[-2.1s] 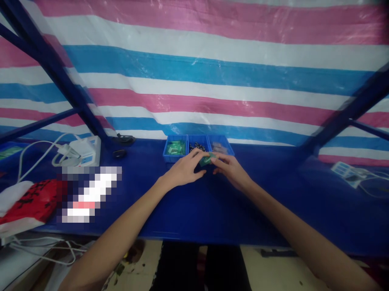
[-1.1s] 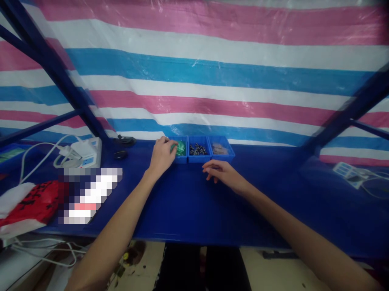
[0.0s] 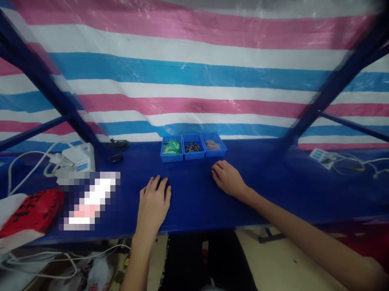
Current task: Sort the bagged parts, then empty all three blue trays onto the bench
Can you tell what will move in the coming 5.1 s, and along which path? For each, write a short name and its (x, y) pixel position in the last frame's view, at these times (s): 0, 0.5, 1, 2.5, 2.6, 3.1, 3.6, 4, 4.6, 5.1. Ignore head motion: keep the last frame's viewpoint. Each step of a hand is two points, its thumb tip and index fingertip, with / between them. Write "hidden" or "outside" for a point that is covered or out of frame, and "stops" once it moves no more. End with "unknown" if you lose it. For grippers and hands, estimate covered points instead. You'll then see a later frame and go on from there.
blue plastic tray: (172, 150) (172, 150) (172, 150) (182, 181) (180, 180) (181, 178) (178, 163) (178, 164) (172, 161) (170, 161)
pile of green bagged parts: (172, 147) (172, 147) (172, 147) (183, 184) (181, 183) (182, 180) (187, 179) (188, 178) (193, 174) (196, 175)
left hand: (169, 187)/(168, 179) (169, 187)/(168, 179) (171, 178)/(173, 172) (171, 185)/(168, 169) (172, 185)/(166, 167) (175, 182)/(168, 164) (184, 178)/(169, 157) (188, 180)/(163, 157) (183, 177)/(158, 160) (181, 177)/(156, 159)
right hand: (214, 171)/(214, 173) (209, 173)/(203, 166) (180, 166)/(171, 158) (189, 180)/(167, 178) (185, 181)/(163, 181) (186, 184)/(171, 182) (186, 177)/(169, 170) (189, 182)/(180, 177) (202, 176)/(195, 171) (210, 179)/(199, 155)

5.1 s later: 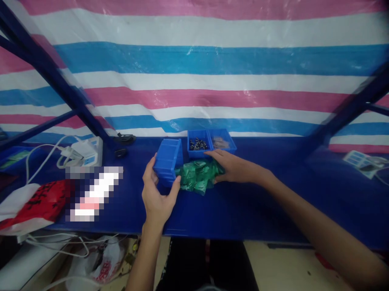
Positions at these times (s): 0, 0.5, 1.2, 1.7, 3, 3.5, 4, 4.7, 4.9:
blue plastic tray: (168, 161) (180, 161) (168, 128) hidden (176, 145) stops
pile of green bagged parts: (199, 175) (205, 178) (204, 177) (202, 180) (204, 180) (200, 181) (202, 180) (206, 183) (207, 183)
left hand: (180, 179)/(152, 159) (185, 184)/(168, 168) (177, 147)/(149, 120) unknown
right hand: (214, 181)/(203, 154) (215, 192)/(202, 161) (190, 197)/(184, 180) (217, 152)/(211, 148) (209, 164)/(205, 161) (203, 175)/(200, 163) (232, 182)/(224, 169) (230, 176)/(225, 169) (229, 179)/(221, 166)

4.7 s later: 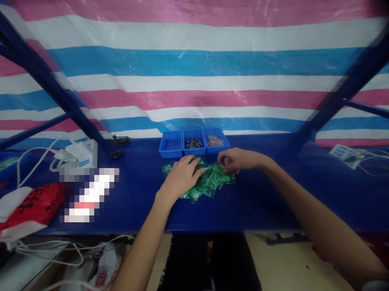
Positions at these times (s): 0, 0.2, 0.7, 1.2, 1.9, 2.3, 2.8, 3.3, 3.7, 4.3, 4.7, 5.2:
blue plastic tray: (194, 142) (194, 142) (194, 142) (194, 142) (194, 142) (194, 142) (194, 142) (194, 142) (195, 143) (202, 146) (205, 150) (201, 152)
heap of small black parts: (193, 143) (193, 143) (193, 143) (193, 143) (193, 143) (193, 143) (193, 143) (193, 143) (194, 143) (201, 150) (206, 158) (203, 160)
left hand: (203, 169)/(202, 160) (208, 171)/(206, 162) (192, 186)/(188, 170) (191, 190)/(185, 170) (196, 199)/(192, 175) (189, 175)/(191, 168) (184, 151)/(186, 145) (189, 153)/(187, 149) (187, 152)/(186, 151) (193, 161)/(192, 160) (189, 180)/(182, 163) (193, 182)/(185, 166)
right hand: (224, 171)/(219, 165) (224, 174)/(216, 162) (205, 177)/(199, 167) (206, 178)/(202, 163) (206, 186)/(201, 166) (205, 171)/(203, 167) (215, 150)/(208, 144) (214, 154)/(205, 147) (214, 150)/(208, 144) (211, 143)/(206, 141) (210, 149)/(214, 138) (206, 157)/(214, 136)

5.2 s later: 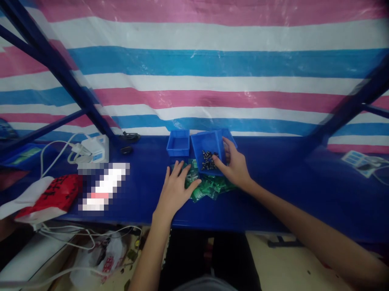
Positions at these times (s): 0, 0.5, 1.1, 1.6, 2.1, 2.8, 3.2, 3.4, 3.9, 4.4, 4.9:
blue plastic tray: (208, 153) (201, 150) (204, 151) (220, 138) (200, 139) (201, 143) stops
blue plastic tray: (228, 138) (228, 138) (228, 138) (228, 138) (228, 138) (228, 138) (228, 138) (228, 138) (228, 138) (222, 147) (223, 138)
heap of small black parts: (210, 161) (203, 165) (203, 174) stops
left hand: (199, 181)/(192, 165) (202, 178)/(195, 165) (201, 178)/(197, 167) (205, 168)/(204, 149) (195, 147)/(195, 146) (194, 148)/(195, 142) (192, 149)/(194, 144) (191, 149)/(194, 144) (191, 150)/(193, 148) (190, 151)/(193, 149) (204, 140)/(204, 127)
right hand: (213, 157)/(222, 137) (208, 164)/(215, 139) (214, 164)/(215, 139) (227, 145)/(236, 125) (209, 133)/(209, 133) (231, 142)/(230, 147) (232, 143)/(230, 148) (231, 143)/(230, 148) (231, 144)/(230, 149) (231, 144)/(230, 148) (237, 137)/(237, 143)

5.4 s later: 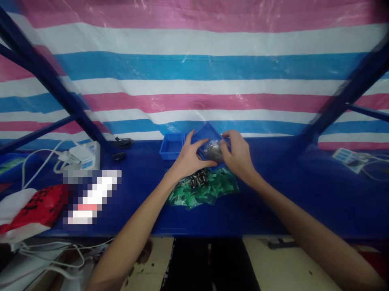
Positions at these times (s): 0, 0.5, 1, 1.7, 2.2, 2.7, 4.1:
blue plastic tray: (210, 143) (207, 140) (211, 141) (216, 141) (202, 144) (200, 145) (217, 145)
clear bags of metal parts: (213, 150) (209, 150) (212, 150) (187, 170) (205, 157) (174, 174) (196, 175)
left hand: (215, 163)/(208, 138) (209, 155)/(208, 146) (205, 147)/(210, 140) (183, 172)/(183, 156) (208, 166)/(202, 144) (205, 166)/(206, 166) (180, 156)/(186, 150)
right hand: (223, 141)/(220, 138) (217, 143)/(221, 135) (221, 140)/(225, 133) (224, 138)/(227, 130) (212, 150)/(214, 136) (211, 153)/(214, 136) (223, 145)/(224, 148)

